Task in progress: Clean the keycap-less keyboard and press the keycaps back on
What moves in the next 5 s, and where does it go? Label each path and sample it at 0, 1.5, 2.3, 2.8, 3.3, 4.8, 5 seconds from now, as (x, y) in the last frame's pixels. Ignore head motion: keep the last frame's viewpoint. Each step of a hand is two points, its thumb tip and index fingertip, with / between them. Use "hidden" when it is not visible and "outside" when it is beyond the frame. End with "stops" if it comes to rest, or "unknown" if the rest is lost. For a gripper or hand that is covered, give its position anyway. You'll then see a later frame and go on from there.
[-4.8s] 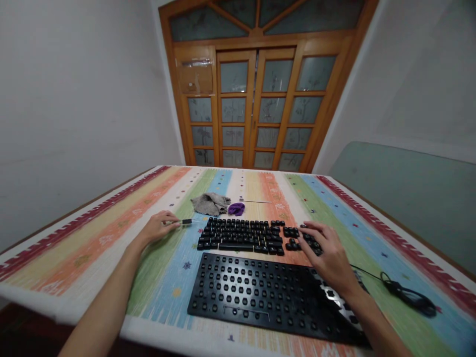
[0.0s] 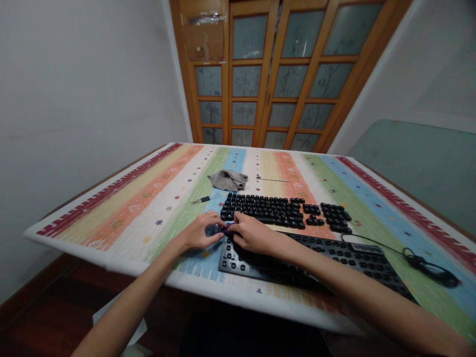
purple cloth: (228, 229) (226, 226) (226, 225) (230, 227) (229, 227) (236, 249) (234, 246)
left hand: (224, 234)/(227, 230) (224, 280)/(229, 212) stops
right hand: (233, 236)/(230, 237) (230, 232)/(225, 234) (234, 228)/(226, 230) (235, 235)/(234, 236) (236, 231)/(232, 231) (242, 257)/(242, 262) (242, 252)/(236, 255)

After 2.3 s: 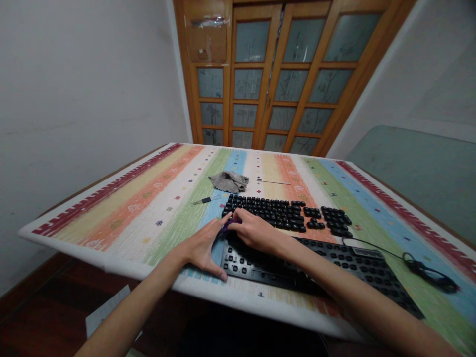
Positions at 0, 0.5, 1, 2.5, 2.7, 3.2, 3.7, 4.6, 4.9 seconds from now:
purple cloth: (228, 227) (231, 229) (231, 229) (237, 251) (235, 249) (227, 251) (230, 262) (239, 262) (240, 269)
right hand: (235, 230)/(228, 232) (236, 237)/(235, 239) (238, 233)/(234, 234) (244, 259)/(243, 265) (244, 255)/(237, 258) (231, 261)/(226, 260) (239, 272)/(233, 272) (246, 268)/(246, 272) (246, 284)/(244, 281)

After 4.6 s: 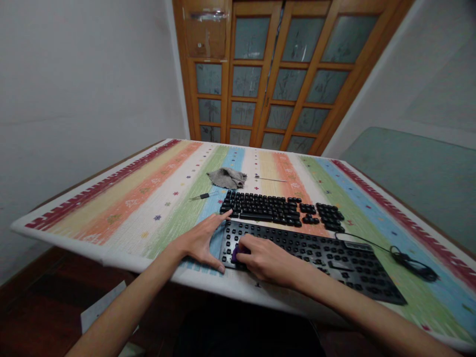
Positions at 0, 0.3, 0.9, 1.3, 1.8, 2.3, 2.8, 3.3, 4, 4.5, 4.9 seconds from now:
purple cloth: (237, 255) (238, 261) (247, 256) (253, 265) (257, 260) (247, 252) (255, 241) (239, 245) (231, 226) (240, 230) (258, 232)
left hand: (223, 275)/(231, 211) (223, 275)/(232, 211) (224, 273)/(231, 211) (224, 273)/(232, 211) (224, 273)/(232, 211) (224, 272)/(232, 213) (225, 271)/(235, 214) (239, 264)/(235, 223) stops
right hand: (244, 260)/(243, 264) (244, 275)/(241, 273) (255, 265)/(249, 266) (260, 274)/(256, 277) (270, 272)/(256, 269) (264, 263)/(248, 258) (270, 248)/(255, 246) (254, 256)/(235, 245) (244, 229)/(232, 228) (253, 233)/(243, 235) (271, 235)/(263, 240)

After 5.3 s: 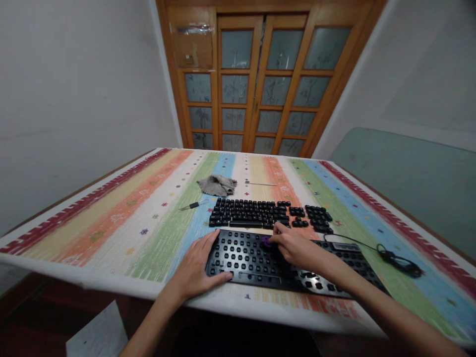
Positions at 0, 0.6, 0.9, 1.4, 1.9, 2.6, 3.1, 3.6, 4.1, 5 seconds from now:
purple cloth: (266, 242) (242, 231) (224, 234) (251, 239) (274, 238) (253, 240) (265, 242) (260, 233) (265, 244) (280, 249)
right hand: (280, 244)/(271, 250) (252, 235)/(243, 232) (236, 241)/(230, 243) (261, 243)/(255, 248) (282, 242)/(280, 247) (265, 244)/(256, 247) (278, 245)/(268, 250) (267, 229)/(255, 225) (272, 245)/(265, 248) (281, 245)/(273, 245)

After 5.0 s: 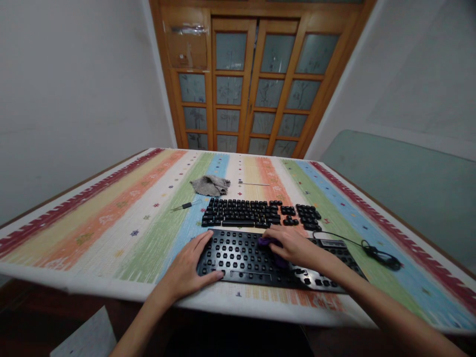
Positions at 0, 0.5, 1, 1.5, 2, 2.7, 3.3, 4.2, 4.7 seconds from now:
purple cloth: (271, 247) (289, 250) (301, 244) (302, 251) (317, 253) (326, 250) (336, 250) (305, 256) (304, 248)
right hand: (272, 244)/(265, 244) (289, 244)/(283, 245) (301, 239)/(289, 235) (305, 246)/(292, 247) (319, 243)/(311, 251) (329, 248)/(318, 247) (336, 246)/(336, 251) (311, 260)/(305, 267) (316, 253)/(302, 251)

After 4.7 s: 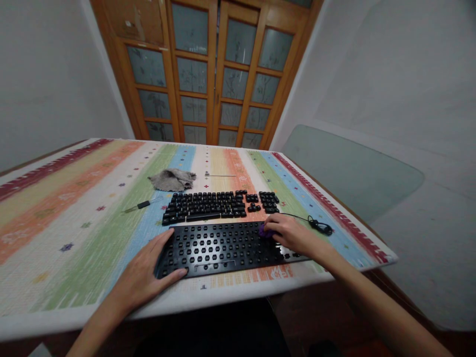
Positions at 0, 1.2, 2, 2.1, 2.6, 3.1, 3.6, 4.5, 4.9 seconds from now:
purple cloth: (264, 231) (204, 234) (193, 241) (193, 241) (189, 236) (200, 241) (207, 240) (214, 244) (218, 243)
right hand: (274, 233)/(263, 234) (209, 234)/(194, 231) (198, 237)/(196, 240) (196, 240)/(197, 241) (191, 240)/(185, 238) (206, 241)/(202, 245) (214, 243)/(207, 242) (216, 240)/(218, 242) (213, 238)/(217, 237)

